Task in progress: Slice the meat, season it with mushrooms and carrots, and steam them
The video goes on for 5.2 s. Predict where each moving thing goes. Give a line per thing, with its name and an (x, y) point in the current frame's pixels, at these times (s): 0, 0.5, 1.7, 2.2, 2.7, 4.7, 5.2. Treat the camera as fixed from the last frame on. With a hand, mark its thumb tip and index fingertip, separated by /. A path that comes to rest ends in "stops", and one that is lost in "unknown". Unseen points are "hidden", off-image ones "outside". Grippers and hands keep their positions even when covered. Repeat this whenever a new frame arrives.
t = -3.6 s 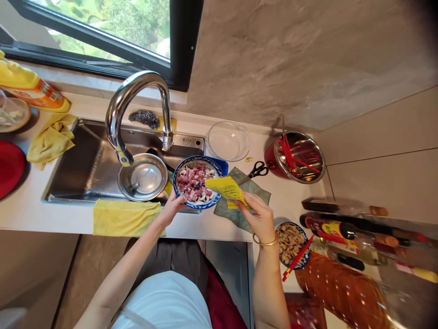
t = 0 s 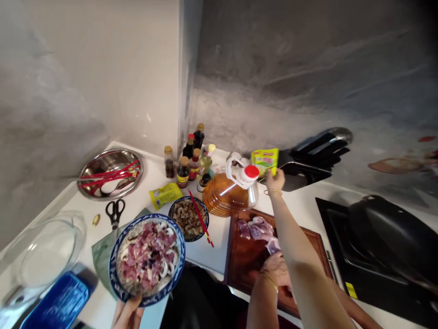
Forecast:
blue patterned plate of meat and mushrooms: hidden (134, 259) (122, 279) (122, 275) (119, 275) (155, 238) (156, 237)
yellow and green chicken bouillon bag: (265, 161) (237, 182) (181, 230) (182, 233) (203, 206) (265, 177) (265, 177)
white and teal salt bag: hidden hidden hidden hidden hidden (218, 160) (242, 152)
right hand: (270, 170)/(272, 170) (224, 222)/(225, 217) (170, 265)/(168, 269) (172, 266)/(166, 270) (181, 246)/(180, 235) unknown

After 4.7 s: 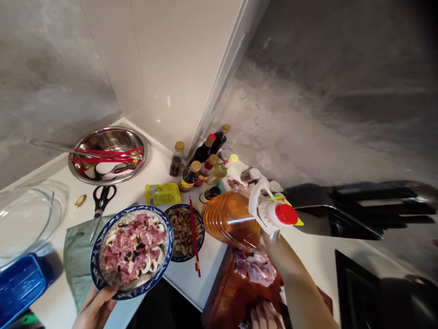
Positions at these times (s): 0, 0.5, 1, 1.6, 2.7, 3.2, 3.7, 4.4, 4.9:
blue patterned plate of meat and mushrooms: (133, 251) (133, 251) (88, 287) outside (67, 280) (53, 292) outside outside outside
white and teal salt bag: (235, 175) (271, 176) (321, 177) (162, 261) (124, 262) (115, 275) (119, 258) outside outside

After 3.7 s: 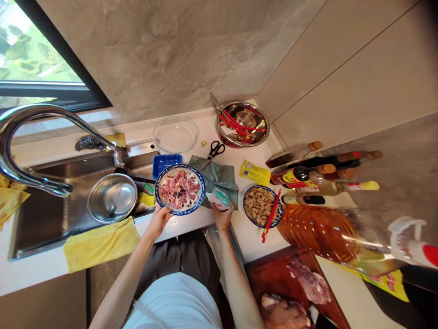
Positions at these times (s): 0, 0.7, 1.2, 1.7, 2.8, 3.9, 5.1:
white and teal salt bag: (220, 198) (222, 204) (214, 203) (209, 200) (208, 203) (209, 196) (200, 202)
right hand: (213, 203)/(224, 199) (220, 215)/(229, 207) (214, 214)/(220, 204) (211, 212)/(215, 202) (210, 215)/(215, 204) (211, 208)/(216, 200) (206, 211)/(208, 201)

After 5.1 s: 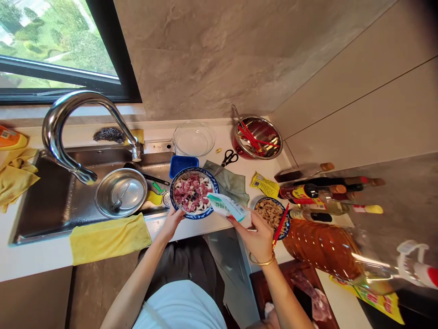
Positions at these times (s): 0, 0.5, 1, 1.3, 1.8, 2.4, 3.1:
white and teal salt bag: (229, 207) (220, 206) (221, 202) (227, 204) (222, 201) (228, 200) (217, 204)
right hand: (234, 217)/(237, 208) (227, 217)/(228, 208) (225, 213)/(228, 204) (229, 214)/(235, 212) (226, 212)/(231, 207) (229, 209)/(234, 203) (223, 212)/(225, 203)

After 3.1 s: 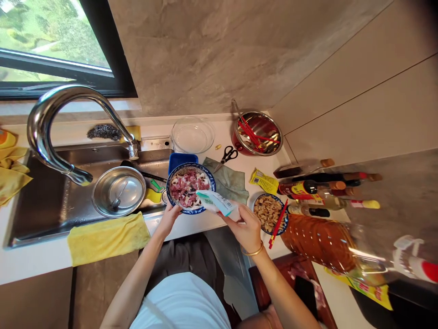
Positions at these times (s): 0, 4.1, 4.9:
blue patterned plate of meat and mushrooms: (191, 188) (203, 196) (205, 198)
left hand: (181, 206)/(180, 196) (201, 210)/(197, 201) (203, 211)/(199, 203)

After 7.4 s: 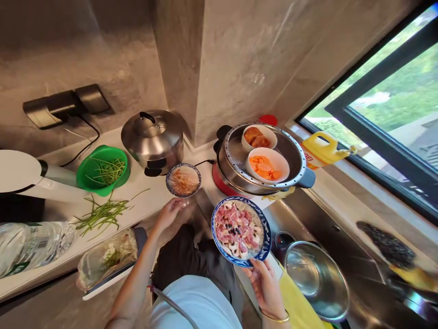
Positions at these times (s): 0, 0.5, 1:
blue patterned plate of meat and mushrooms: (240, 231) (224, 223) (202, 210)
left hand: (183, 203)/(183, 201) (156, 180)/(156, 180) (155, 191)/(158, 192)
right hand: (249, 255)/(251, 249) (234, 244)/(236, 237) (215, 221)/(215, 212)

